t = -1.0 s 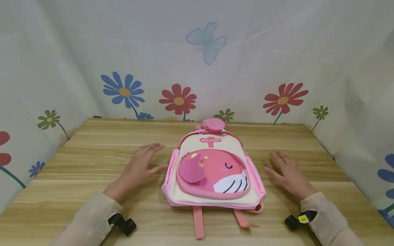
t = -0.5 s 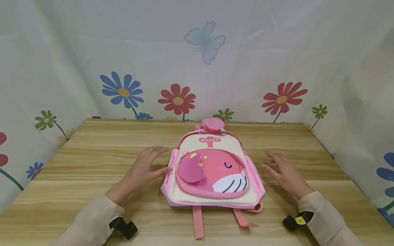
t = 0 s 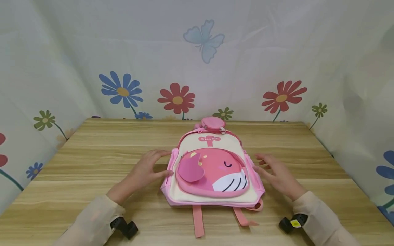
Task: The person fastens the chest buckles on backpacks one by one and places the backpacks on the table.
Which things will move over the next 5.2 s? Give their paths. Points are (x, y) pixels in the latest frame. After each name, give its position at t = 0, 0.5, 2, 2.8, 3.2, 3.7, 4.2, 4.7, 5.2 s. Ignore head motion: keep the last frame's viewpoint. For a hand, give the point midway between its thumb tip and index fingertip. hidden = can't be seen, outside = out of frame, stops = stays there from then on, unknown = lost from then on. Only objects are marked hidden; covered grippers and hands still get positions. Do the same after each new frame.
pink whale backpack: (212, 168) (212, 168) (210, 164) (203, 158) (198, 157) (195, 156) (191, 154) stops
left hand: (170, 161) (171, 162) (170, 150) (173, 137) (176, 131) (178, 126) (181, 119) (185, 116) (191, 118)
right hand: (248, 161) (240, 166) (236, 167) (228, 166) (221, 167) (213, 167) (203, 169) (196, 171) (198, 172)

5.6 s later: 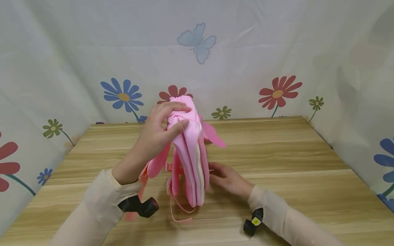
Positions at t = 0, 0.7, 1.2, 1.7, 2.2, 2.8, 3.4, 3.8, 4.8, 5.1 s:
pink whale backpack: (190, 150) (192, 151) (197, 150) (199, 148) (199, 148) (200, 148) (201, 148) (203, 149) (207, 148) (210, 148)
left hand: (186, 117) (192, 116) (191, 104) (192, 105) (183, 116) (175, 136) (168, 151) (182, 162) (197, 169) (199, 169)
right hand: (201, 168) (224, 127) (204, 105) (190, 109) (190, 110) (190, 111) (191, 111) (191, 112) (199, 110) (204, 111)

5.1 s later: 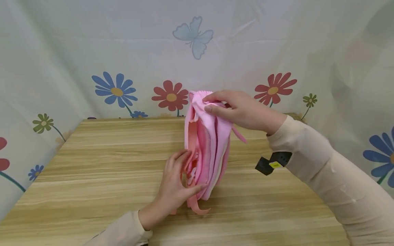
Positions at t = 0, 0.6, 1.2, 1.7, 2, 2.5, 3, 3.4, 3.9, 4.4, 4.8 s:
pink whale backpack: (207, 146) (216, 146) (225, 147) (225, 150) (222, 153) (216, 159) (215, 162) stops
left hand: (196, 166) (202, 168) (206, 172) (205, 175) (205, 176) (204, 176) (204, 177) (204, 178) (203, 172) (191, 157) (188, 162)
right hand: (202, 108) (219, 109) (238, 117) (246, 130) (249, 139) (245, 153) (245, 160) (245, 161) (248, 154) (236, 147) (218, 147)

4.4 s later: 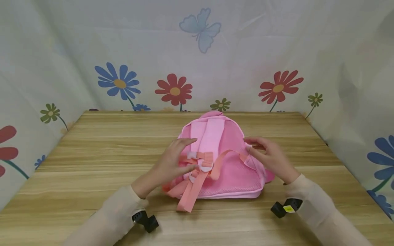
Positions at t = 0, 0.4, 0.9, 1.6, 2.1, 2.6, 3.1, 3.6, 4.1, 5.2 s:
left hand: (194, 153) (190, 157) (190, 159) (190, 160) (190, 159) (192, 159) (202, 163) (208, 161) (206, 163) (200, 159)
right hand: (239, 144) (222, 144) (198, 151) (191, 156) (191, 158) (200, 152) (210, 152) (217, 157) (216, 161) (213, 163)

